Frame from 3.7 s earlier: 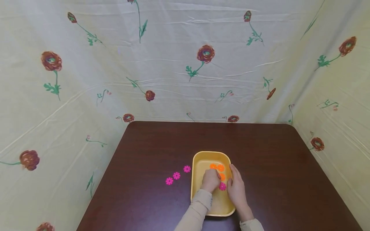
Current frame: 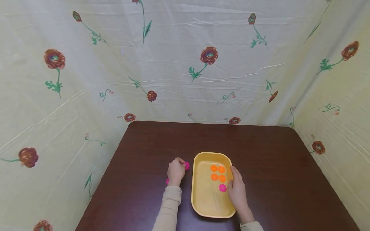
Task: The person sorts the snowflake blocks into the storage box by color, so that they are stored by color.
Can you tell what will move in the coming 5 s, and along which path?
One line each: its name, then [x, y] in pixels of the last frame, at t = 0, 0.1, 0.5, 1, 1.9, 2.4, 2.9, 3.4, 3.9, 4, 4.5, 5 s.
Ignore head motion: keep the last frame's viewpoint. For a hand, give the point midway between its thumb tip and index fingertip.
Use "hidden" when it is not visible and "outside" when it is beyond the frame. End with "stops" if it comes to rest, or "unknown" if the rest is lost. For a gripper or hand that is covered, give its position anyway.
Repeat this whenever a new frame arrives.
pink snowflake block: [187, 166] [186, 164] [190, 157] [200, 157] [215, 175] [217, 181] [215, 184] [215, 186] stops
left hand: [179, 163] [179, 161] [182, 153] [193, 153] [208, 169] [210, 176] [207, 178] [207, 178] [207, 175] [208, 174] [193, 158] [170, 163]

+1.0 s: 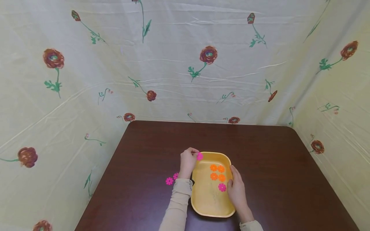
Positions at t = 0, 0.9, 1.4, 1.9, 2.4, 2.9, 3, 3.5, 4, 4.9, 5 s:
pink snowflake block: [199, 157] [215, 174] [216, 181] [214, 184] [214, 186] stops
left hand: [192, 152] [207, 169] [210, 176] [207, 178] [206, 178] [206, 174] [207, 173] [192, 157] [169, 162] [171, 176] [170, 175]

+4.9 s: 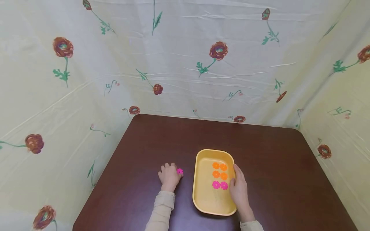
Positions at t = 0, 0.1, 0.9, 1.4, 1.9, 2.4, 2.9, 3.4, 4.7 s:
pink snowflake block: [180, 171] [180, 171] [180, 169] [182, 163] [190, 159] [207, 162] [218, 173] [224, 183] [226, 196]
left hand: [174, 172] [173, 171] [173, 168] [175, 159] [183, 155] [199, 158] [211, 169] [216, 178] [218, 189]

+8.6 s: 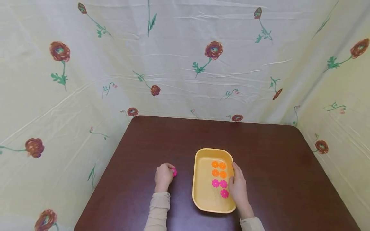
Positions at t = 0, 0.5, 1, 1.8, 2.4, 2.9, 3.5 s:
pink snowflake block: [174, 173] [182, 163] [198, 162] [217, 179] [218, 189] [218, 192] [218, 193]
left hand: [169, 169] [175, 158] [192, 157] [212, 174] [212, 183] stops

